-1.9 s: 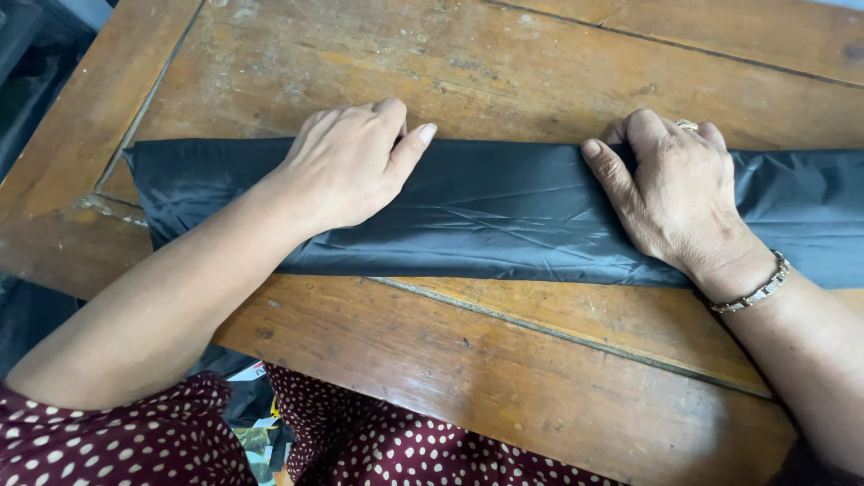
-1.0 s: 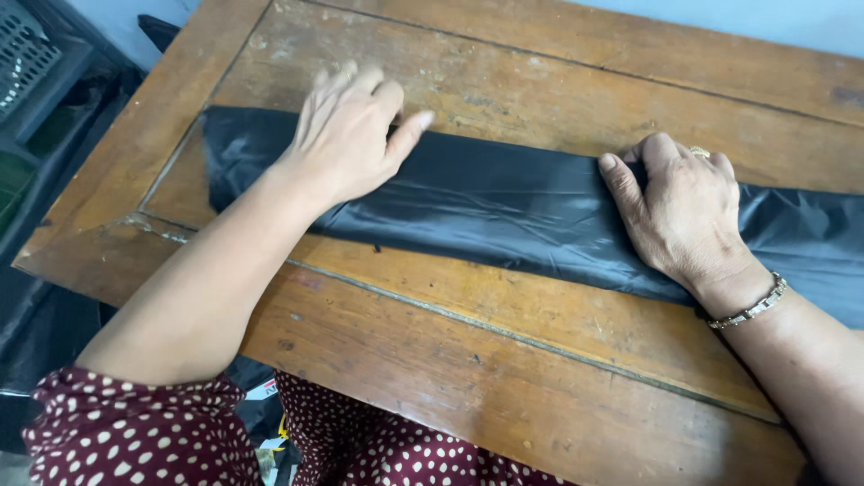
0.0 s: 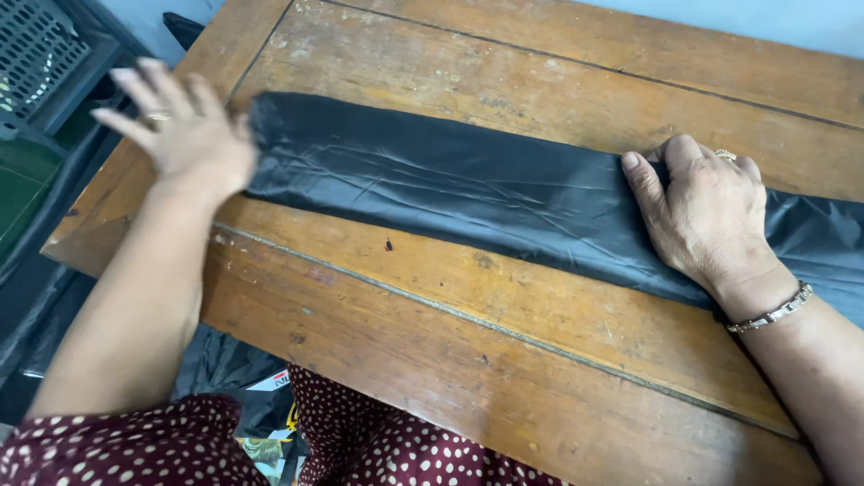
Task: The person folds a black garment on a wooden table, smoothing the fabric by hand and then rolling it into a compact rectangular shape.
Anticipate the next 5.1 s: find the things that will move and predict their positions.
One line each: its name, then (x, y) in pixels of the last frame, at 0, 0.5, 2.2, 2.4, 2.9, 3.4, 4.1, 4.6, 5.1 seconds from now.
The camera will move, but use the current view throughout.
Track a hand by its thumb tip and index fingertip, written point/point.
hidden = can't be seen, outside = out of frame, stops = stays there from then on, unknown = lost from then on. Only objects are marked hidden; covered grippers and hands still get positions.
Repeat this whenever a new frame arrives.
black nylon garment: (594, 216) (600, 216) (618, 266) (652, 254) (632, 260) (600, 257) (589, 267) (585, 268) (605, 279)
left hand: (246, 113)/(191, 80) (358, 236)/(377, 232) (741, 196)/(708, 143) (741, 189)/(733, 129) (700, 215)/(649, 206) (695, 206)/(656, 209) (678, 202)/(646, 198) (676, 203)/(649, 200) (682, 228)/(726, 234)
right hand: (631, 166)/(660, 180) (638, 163)/(661, 172) (629, 172)/(627, 172) (686, 135)/(676, 156) outside (854, 182)/outside outside (845, 241)/outside outside

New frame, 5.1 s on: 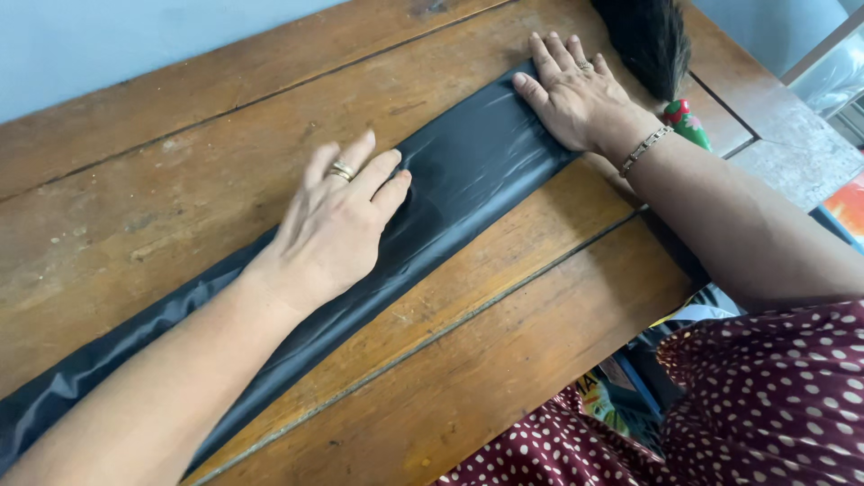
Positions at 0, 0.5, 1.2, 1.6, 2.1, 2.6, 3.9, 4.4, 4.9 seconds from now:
black nylon garment: (378, 277) (341, 301) (352, 314) (303, 243) (301, 296) (235, 291) (255, 337) (246, 351) (170, 348)
left hand: (376, 205)/(406, 184) (466, 208)/(461, 178) (462, 210)/(443, 196) (468, 220)/(441, 198) (388, 169)/(392, 146) (356, 180)/(331, 195) (326, 217)/(363, 179) (325, 229)/(340, 149) (409, 281)/(289, 199)
right hand: (518, 84)/(534, 44) (518, 88)/(536, 45) (562, 92)/(598, 109) (592, 44)/(588, 18) (399, 147)/(455, 26) (229, 385)/(225, 367) (366, 308)/(320, 216) (347, 328)/(313, 222) (368, 321)/(312, 228)

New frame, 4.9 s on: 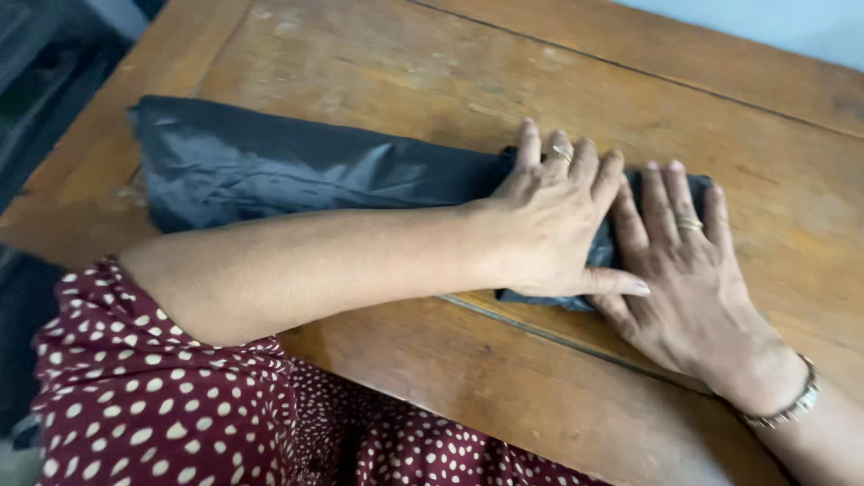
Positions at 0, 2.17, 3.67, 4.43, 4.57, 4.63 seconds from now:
black nylon garment: (445, 182) (415, 170) stops
left hand: (649, 298)/(618, 157) (578, 184)/(571, 180) (570, 171)/(564, 146) (567, 176)/(565, 155) stops
right hand: (584, 294)/(619, 191) (545, 250)/(559, 177) (523, 287)/(558, 175) stops

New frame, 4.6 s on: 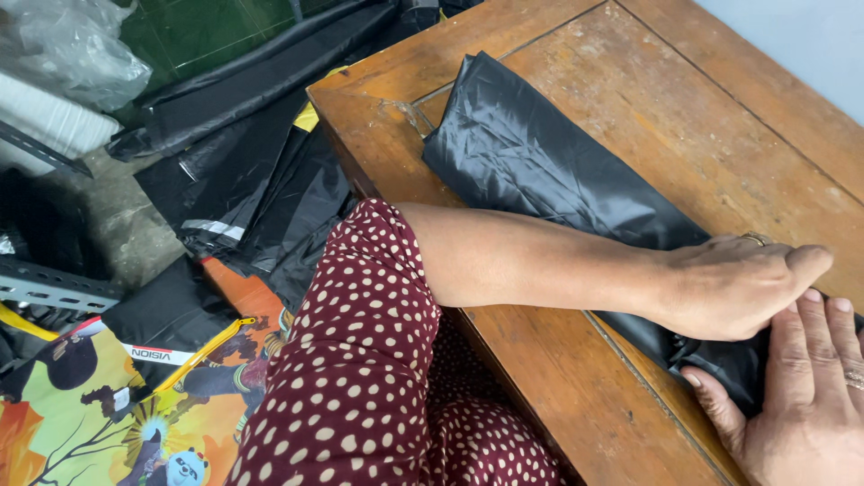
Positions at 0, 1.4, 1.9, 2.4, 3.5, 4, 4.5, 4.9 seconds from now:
black nylon garment: (641, 223) (640, 333) (679, 294) (675, 284) (639, 271) (628, 286) (620, 284) (617, 293)
left hand: (789, 310)/(801, 291) (750, 317)/(763, 314) (481, 154)/(443, 119) (451, 165)/(425, 134) (460, 277)/(422, 246) (472, 242)/(439, 199) (455, 266)/(427, 214) (548, 309)/(547, 262)
right hand: (692, 374)/(790, 307) (703, 372)/(713, 329) (672, 385)/(735, 325) (627, 355)/(707, 317) (640, 355)/(654, 283) (603, 377)/(600, 305) (569, 370)/(546, 300) (521, 392)/(540, 310)

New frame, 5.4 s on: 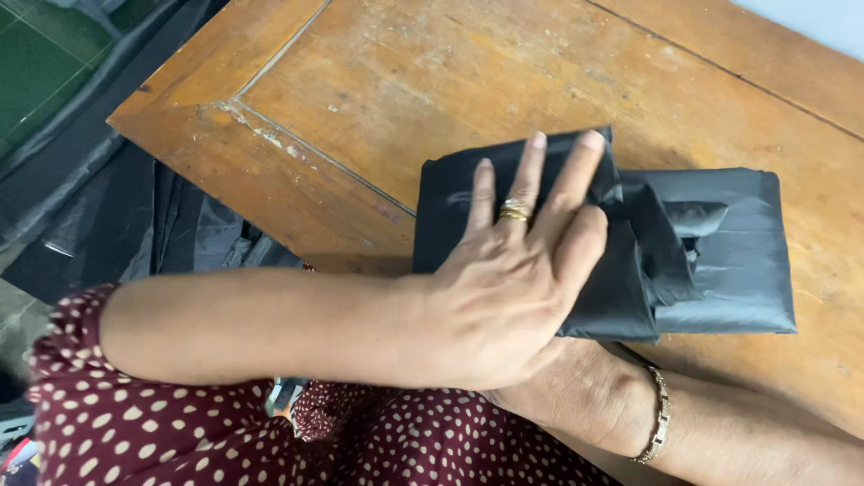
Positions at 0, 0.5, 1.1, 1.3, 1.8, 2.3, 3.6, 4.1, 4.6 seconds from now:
black nylon garment: (614, 250) (604, 244) (607, 277) (603, 283) (601, 289) (597, 291) (606, 292) (612, 289) (607, 278)
left hand: (576, 349)/(587, 224) (538, 238)/(536, 169) (602, 272)/(597, 207) (591, 277)/(602, 204) (592, 282)/(610, 219) (586, 278)/(561, 228) (612, 322)/(608, 221) (611, 329)/(626, 221) (626, 324)/(635, 237)
right hand: (468, 362)/(472, 326) (434, 372)/(438, 282) (437, 374)/(458, 314) (453, 357)/(435, 312) (505, 397)/(497, 421) (523, 464)/(514, 436) (724, 398)/(701, 236) (651, 474)/(676, 289) (632, 346)/(644, 288)

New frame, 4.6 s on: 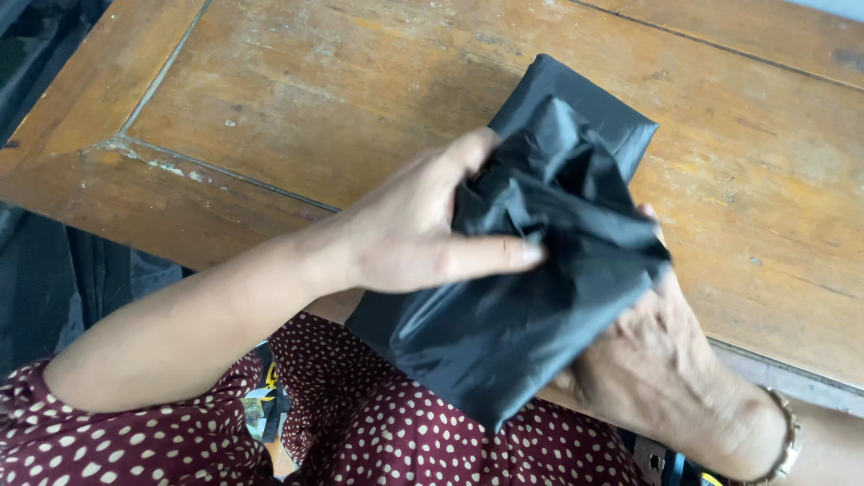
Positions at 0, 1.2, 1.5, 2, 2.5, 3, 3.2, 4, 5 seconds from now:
black nylon garment: (527, 229) (553, 220) (554, 221) (538, 234) (533, 219) (537, 219) (538, 221) (551, 212) (520, 219)
left hand: (533, 266)/(531, 184) (529, 283)/(518, 160) (546, 310)/(533, 167) (521, 231)/(540, 192) (532, 260)/(535, 228) (521, 261)/(551, 220) (543, 324)/(529, 224) (537, 266)/(496, 213) (521, 340)/(454, 193)
right hand: (570, 289)/(572, 231) (674, 240)/(639, 231) (612, 351)/(685, 171) (584, 339)/(604, 303) (549, 342)/(575, 291) (568, 235)/(599, 231) (542, 206)/(575, 198) (578, 350)/(615, 236) (573, 323)/(544, 319)

